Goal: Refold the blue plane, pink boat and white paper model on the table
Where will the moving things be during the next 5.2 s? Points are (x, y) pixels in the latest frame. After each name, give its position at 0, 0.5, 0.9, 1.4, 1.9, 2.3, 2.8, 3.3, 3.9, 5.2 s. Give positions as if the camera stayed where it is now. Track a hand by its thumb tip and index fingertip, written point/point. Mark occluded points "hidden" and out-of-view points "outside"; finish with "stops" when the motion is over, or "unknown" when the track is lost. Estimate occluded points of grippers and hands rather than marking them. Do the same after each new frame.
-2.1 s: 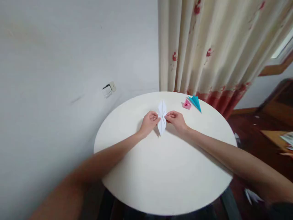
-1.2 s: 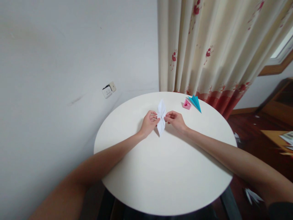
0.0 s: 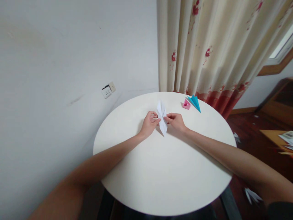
left hand: (162, 119)/(157, 116) (162, 119)/(159, 117) (162, 118)/(160, 120) (162, 120)/(161, 121) (162, 120)/(163, 118) (160, 117)/(159, 118) (161, 117)/(160, 117) (162, 117)/(161, 118) stops

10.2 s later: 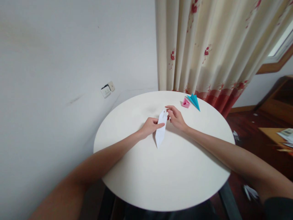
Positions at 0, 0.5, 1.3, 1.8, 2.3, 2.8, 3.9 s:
right hand: (168, 110)/(165, 108) (168, 110)/(168, 109) (168, 110)/(168, 110) (169, 110)/(169, 115) (166, 113)/(167, 111) (165, 112)/(167, 117) (168, 109)/(169, 115)

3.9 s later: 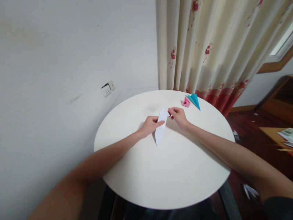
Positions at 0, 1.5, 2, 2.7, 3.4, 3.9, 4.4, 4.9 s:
white origami crane: (161, 125) (160, 116) (161, 115) (161, 117) (161, 116) (161, 116) (161, 115) (161, 119)
left hand: (166, 122)/(164, 123) (157, 117)/(159, 113) (159, 116)/(160, 113) (160, 115)/(160, 116) (159, 114)/(155, 114) (159, 114)/(160, 111) (162, 117)/(160, 111) (161, 114)/(161, 114)
right hand: (168, 109)/(169, 114) (164, 115)/(162, 112) (164, 114)/(162, 112) (163, 113)/(165, 116) (163, 113)/(167, 113) (163, 113)/(162, 111) (162, 116)/(161, 110) (162, 114)/(162, 116)

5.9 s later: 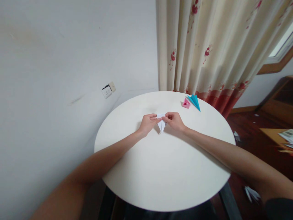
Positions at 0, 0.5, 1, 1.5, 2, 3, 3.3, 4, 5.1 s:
white origami crane: (162, 122) (162, 122) (163, 119) (161, 111) (161, 112) (161, 116) (159, 114) (158, 116) (162, 118)
left hand: (163, 118)/(162, 117) (161, 117)/(160, 115) (163, 120)/(162, 115) (161, 116)/(159, 113) (161, 116)/(160, 115) (160, 116)/(156, 111) (162, 118)/(161, 116) (163, 119)/(163, 120) (162, 116)/(161, 119)
right hand: (162, 118)/(164, 120) (162, 118)/(163, 115) (164, 116)/(162, 115) (162, 116)/(163, 118) (164, 115)/(164, 115) (163, 116)/(168, 111) (162, 117)/(167, 111) (161, 118)/(164, 121) (163, 116)/(165, 119)

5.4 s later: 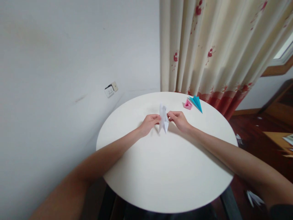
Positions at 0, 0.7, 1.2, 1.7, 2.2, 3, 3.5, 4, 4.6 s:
white origami crane: (164, 119) (164, 118) (167, 116) (164, 117) (166, 117) (175, 106) (175, 113) (176, 110) (178, 106)
left hand: (163, 118)/(164, 121) (160, 116)/(160, 116) (163, 121)/(161, 118) (164, 119)/(162, 112) (166, 119)/(166, 117) (161, 115)/(162, 112) (160, 117)/(162, 117) stops
right hand: (167, 114)/(167, 120) (167, 116)/(167, 117) (170, 113)/(172, 115) (166, 116)/(166, 115) (167, 118)/(167, 118) (175, 105)/(178, 107) (176, 113)/(179, 113) (178, 107)/(180, 107) (182, 100)/(180, 97)

